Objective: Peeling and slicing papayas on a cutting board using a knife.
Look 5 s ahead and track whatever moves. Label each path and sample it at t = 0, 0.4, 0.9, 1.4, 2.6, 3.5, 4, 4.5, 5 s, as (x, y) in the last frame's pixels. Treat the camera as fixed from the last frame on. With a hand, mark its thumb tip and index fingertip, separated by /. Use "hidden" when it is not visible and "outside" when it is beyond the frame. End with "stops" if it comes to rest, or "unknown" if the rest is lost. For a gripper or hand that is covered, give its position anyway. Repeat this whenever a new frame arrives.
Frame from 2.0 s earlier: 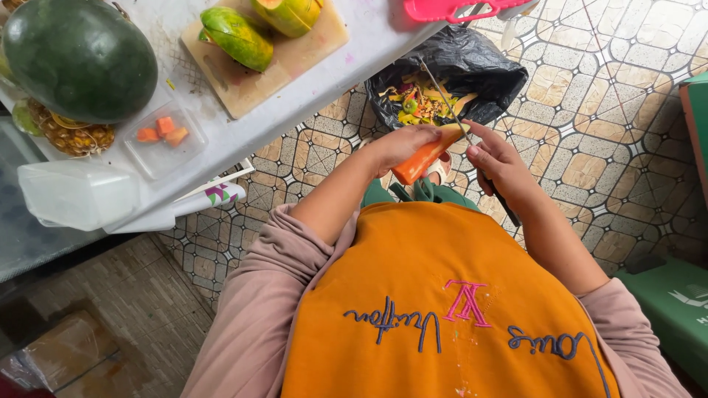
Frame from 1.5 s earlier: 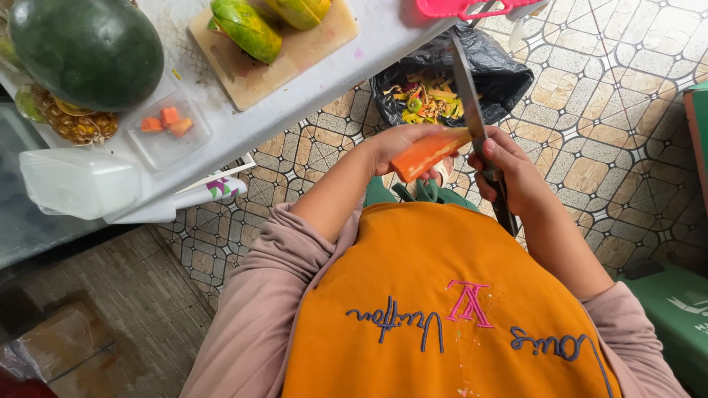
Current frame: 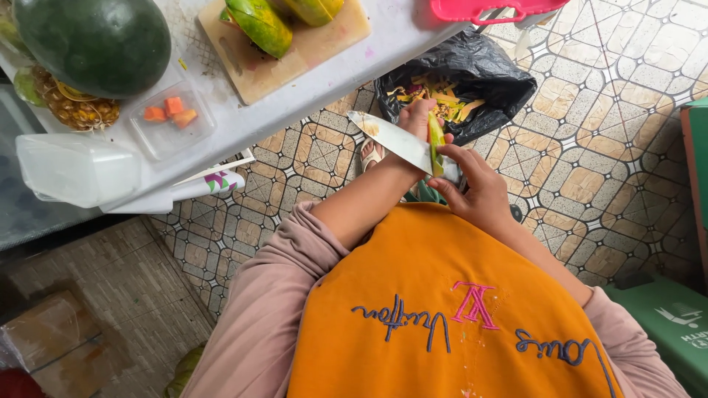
large kitchen knife with black handle: (412, 149) (415, 142) (420, 131) (424, 125) (382, 153) (347, 168) (361, 147) (369, 134) (378, 124)
papaya wedge: (435, 142) (433, 151) (434, 155) (427, 163) (392, 124) (359, 125) (373, 143) (380, 158) (385, 174)
left hand: (436, 101)/(424, 102) (439, 105)/(428, 106) (424, 111)/(429, 115) (421, 121)/(432, 120) (365, 102)/(396, 98) (344, 88)/(356, 84) (360, 97)/(382, 94) (369, 105)/(392, 106) (381, 123)/(399, 120)
right hand: (430, 180)/(438, 144) (435, 176)/(442, 140) (439, 166)/(445, 135) (439, 154)/(439, 128) (409, 186)/(404, 140) (373, 192)/(370, 143) (391, 180)/(394, 135) (408, 168)/(402, 123) (413, 158)/(410, 117)

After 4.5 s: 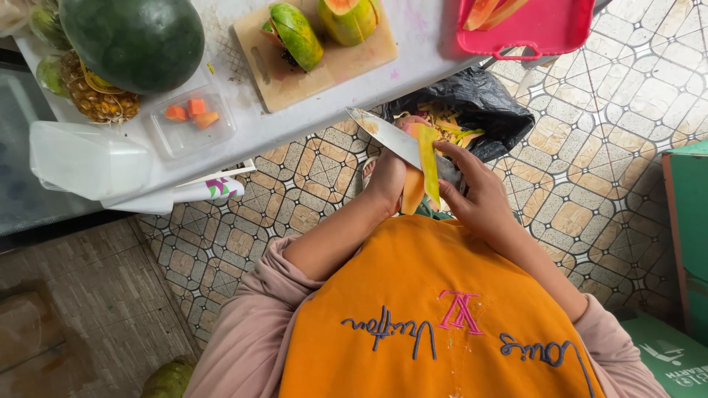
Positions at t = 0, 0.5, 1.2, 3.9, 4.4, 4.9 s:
large kitchen knife with black handle: (404, 146) (412, 137) (480, 151) hidden hidden (423, 137)
papaya wedge: (417, 168) (421, 183) (402, 177) outside stops
papaya wedge: hidden hidden hidden (284, 30) (277, 12) (246, 47)
left hand: (406, 119)/(426, 122) (416, 136)/(432, 136) (412, 142)/(415, 149) (276, 44)/(287, 20) (273, 33)/(284, 2) (263, 61)/(262, 42)
right hand: (439, 180)/(437, 138) (444, 172)/(444, 133) (494, 156)/(477, 161) unknown

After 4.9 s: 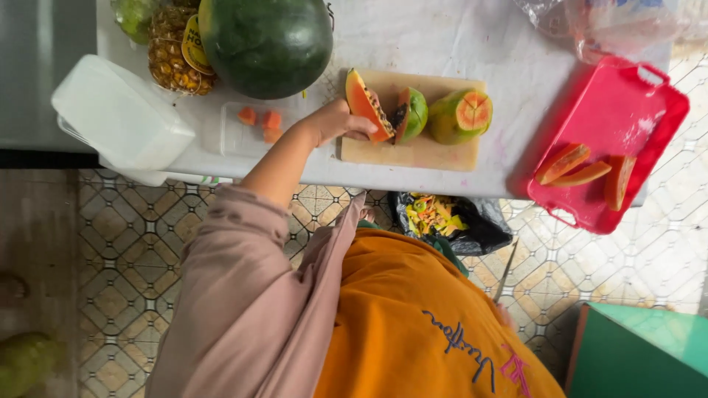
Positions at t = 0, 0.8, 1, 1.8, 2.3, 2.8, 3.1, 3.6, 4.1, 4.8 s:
large kitchen knife with black handle: (506, 274) (561, 328) (565, 326) (565, 317) (566, 308) (562, 301) (554, 292) (549, 282) (542, 269) (541, 302)
papaya wedge: (367, 106) (564, 271) (539, 265) (542, 263) (539, 267) (539, 273) (525, 274) (526, 285) (512, 281) (503, 289)
left hand: (381, 129)/(380, 107) (578, 248)/(568, 249) (548, 246)/(532, 240) (557, 244)/(532, 232) (551, 244)/(540, 234) (555, 254)/(539, 243) (538, 255)/(529, 255) (535, 265)/(538, 264) (519, 262)/(520, 259) (518, 269)/(514, 280)
right hand: (528, 318)/(506, 310) (572, 359)/(585, 323) (571, 354)/(592, 321) (574, 352)/(582, 319) (577, 345)/(580, 314) (574, 341)/(575, 312) (566, 332)/(568, 307) (560, 320)/(562, 299) (550, 310)/(549, 295) (552, 302)/(523, 302)

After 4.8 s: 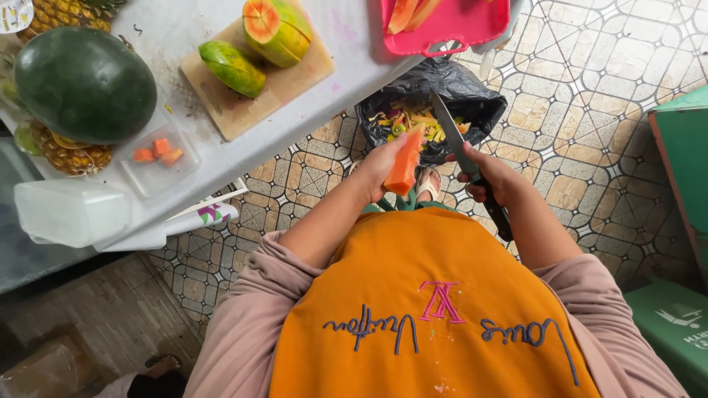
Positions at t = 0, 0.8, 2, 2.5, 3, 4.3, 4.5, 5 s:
large kitchen knife with black handle: (460, 149) (448, 141) (395, 165) (397, 161) (395, 167) (396, 157) (401, 155) (426, 148)
papaya wedge: (406, 160) (417, 171) (417, 149) (413, 161) (411, 166) (408, 195) (416, 191) (160, 210)
left hand: (400, 133)/(417, 146) (423, 146)/(430, 156) (398, 115)/(396, 123) (403, 119)/(399, 120) (405, 115)/(407, 122) (381, 157)/(401, 154) (395, 156)/(412, 156) (243, 169)/(270, 165)
right hand: (463, 142)/(450, 160) (463, 160)/(445, 140) (412, 200)/(421, 159) (418, 194)/(419, 164) (424, 197)/(415, 164) (411, 174)/(404, 157) (413, 171)/(408, 156) (428, 146)/(417, 146)

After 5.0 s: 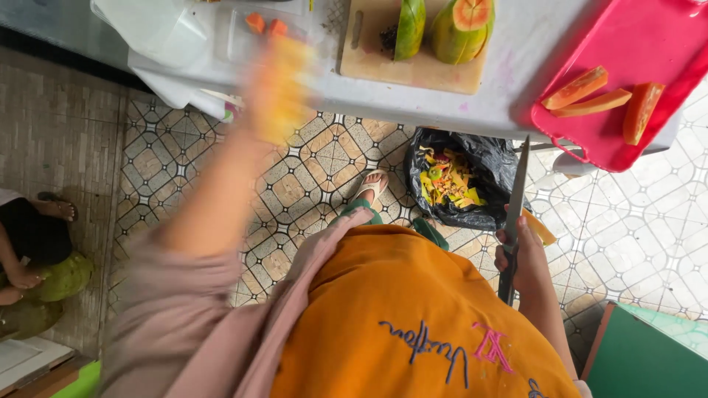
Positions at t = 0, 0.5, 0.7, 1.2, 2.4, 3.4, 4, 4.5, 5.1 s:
large kitchen knife with black handle: (514, 216) (510, 208) (508, 203) (494, 193) (479, 208) (501, 196) (522, 196) (533, 196) (521, 177)
papaya wedge: (282, 88) (197, 75) (164, 69) (81, 56) (497, 183) (501, 197) (512, 212) (503, 222) (485, 220)
left hand: (383, 116)/(399, 131) (306, 232)/(307, 245) (297, 235)/(298, 250) (288, 160)/(287, 173) (522, 149)/(520, 154) (532, 155)/(537, 167) (550, 173)/(560, 187) (536, 188)/(552, 197) (517, 185)/(523, 200)
right hand: (522, 216)/(505, 208) (516, 210)/(502, 206) (515, 208)/(499, 204) (497, 203)/(489, 185) (483, 246)/(509, 212) (502, 237)/(532, 208) (518, 240)/(547, 213) (526, 238)/(553, 215) (517, 225)/(534, 203)

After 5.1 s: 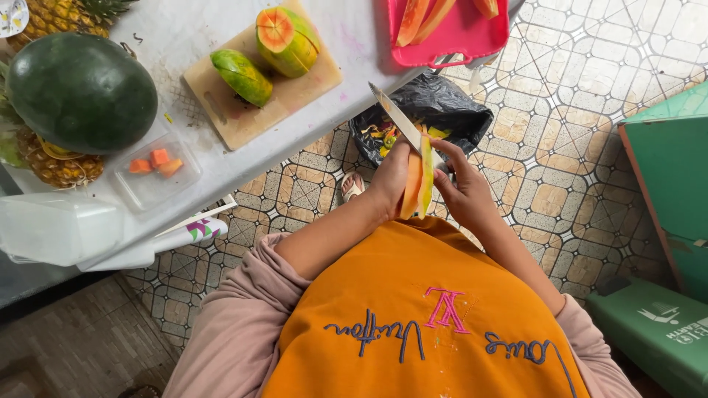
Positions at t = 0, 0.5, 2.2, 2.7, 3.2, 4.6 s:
large kitchen knife with black handle: (407, 129) (433, 156) hidden hidden (585, 227) (422, 173)
papaya wedge: (415, 179) (361, 169) (457, 22) stops
papaya wedge: hidden hidden (246, 74) (243, 78) (240, 119) (412, 136)
left hand: (411, 136)/(429, 142) (351, 135)/(370, 141) (271, 71)/(238, 82) (264, 83)/(237, 90) (238, 116)/(226, 130) (404, 113)/(411, 133)
right hand: (436, 169)/(435, 141) (454, 145)/(425, 158) unknown

